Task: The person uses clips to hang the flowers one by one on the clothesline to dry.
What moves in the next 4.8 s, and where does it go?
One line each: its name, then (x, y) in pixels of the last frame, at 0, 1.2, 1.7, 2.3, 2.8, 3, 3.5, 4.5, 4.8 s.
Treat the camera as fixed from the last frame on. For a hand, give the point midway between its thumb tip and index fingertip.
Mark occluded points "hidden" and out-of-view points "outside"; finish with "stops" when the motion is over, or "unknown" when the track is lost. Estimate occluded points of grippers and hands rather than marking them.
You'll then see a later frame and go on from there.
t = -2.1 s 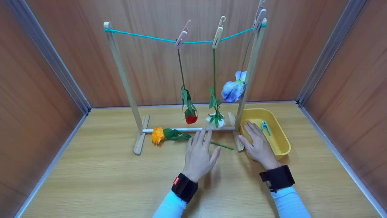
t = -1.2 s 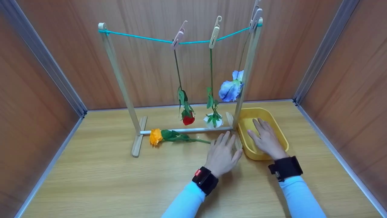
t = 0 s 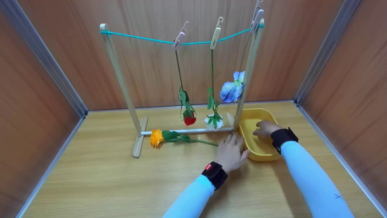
blue clothes clip: hidden (256, 126) (247, 126) (224, 137) (220, 140) (218, 140) (219, 141) (222, 137) (226, 132)
left hand: (243, 144) (237, 141) (226, 140) (213, 138) (214, 143) (213, 145) (215, 144) (214, 146) (207, 149)
right hand: (253, 129) (251, 123) (244, 121) (225, 131) (219, 134) (218, 135) (215, 138) (219, 136) (223, 133)

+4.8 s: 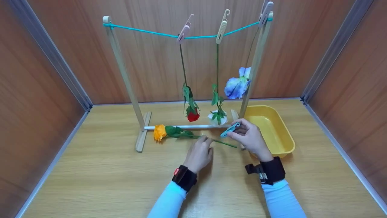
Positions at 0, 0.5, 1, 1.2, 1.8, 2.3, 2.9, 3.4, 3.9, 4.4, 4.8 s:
blue clothes clip: (230, 130) (232, 129) (233, 129) (232, 129) (233, 129) (232, 129) (232, 129) (233, 129) (237, 127) (240, 123) (238, 123)
orange flower with green stem: (184, 133) (184, 133) (180, 139) (179, 140) (181, 143) (183, 145) (184, 146) (183, 146) (180, 146) (177, 142) (170, 140)
left hand: (210, 145) (202, 142) (198, 142) (198, 142) (202, 148) (204, 149) (206, 149) (208, 150) (207, 145) (200, 139) (197, 134)
right hand: (227, 130) (229, 129) (229, 130) (229, 130) (230, 129) (230, 129) (229, 130) (230, 129) (234, 127) (239, 123) (237, 122)

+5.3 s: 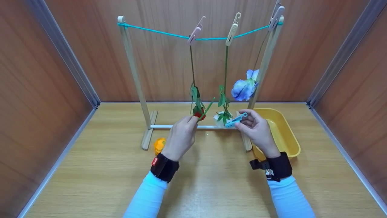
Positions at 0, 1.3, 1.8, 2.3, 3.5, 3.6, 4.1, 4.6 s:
blue clothes clip: (236, 120) (220, 107) (225, 113) (232, 120) (236, 123) stops
orange flower with green stem: (164, 142) (190, 131) (199, 139) (202, 140) (207, 149) stops
left hand: (196, 123) (175, 109) (178, 121) (178, 134) (179, 147) (180, 145) (183, 147) (181, 140)
right hand: (234, 119) (218, 106) (224, 112) (231, 119) (235, 122) stops

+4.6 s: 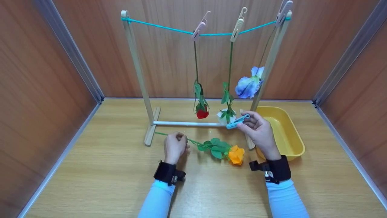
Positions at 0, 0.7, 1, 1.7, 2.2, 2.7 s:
blue clothes clip: (238, 122) (238, 122) (236, 121) (231, 112) (224, 103) (216, 88)
orange flower with green stem: (207, 146) (198, 141) (194, 138) (184, 127) (176, 117) (174, 112)
left hand: (183, 137) (172, 126) (170, 118) (174, 104) (172, 96) (172, 89)
right hand: (237, 120) (237, 120) (236, 119) (230, 111) (223, 102) (214, 87)

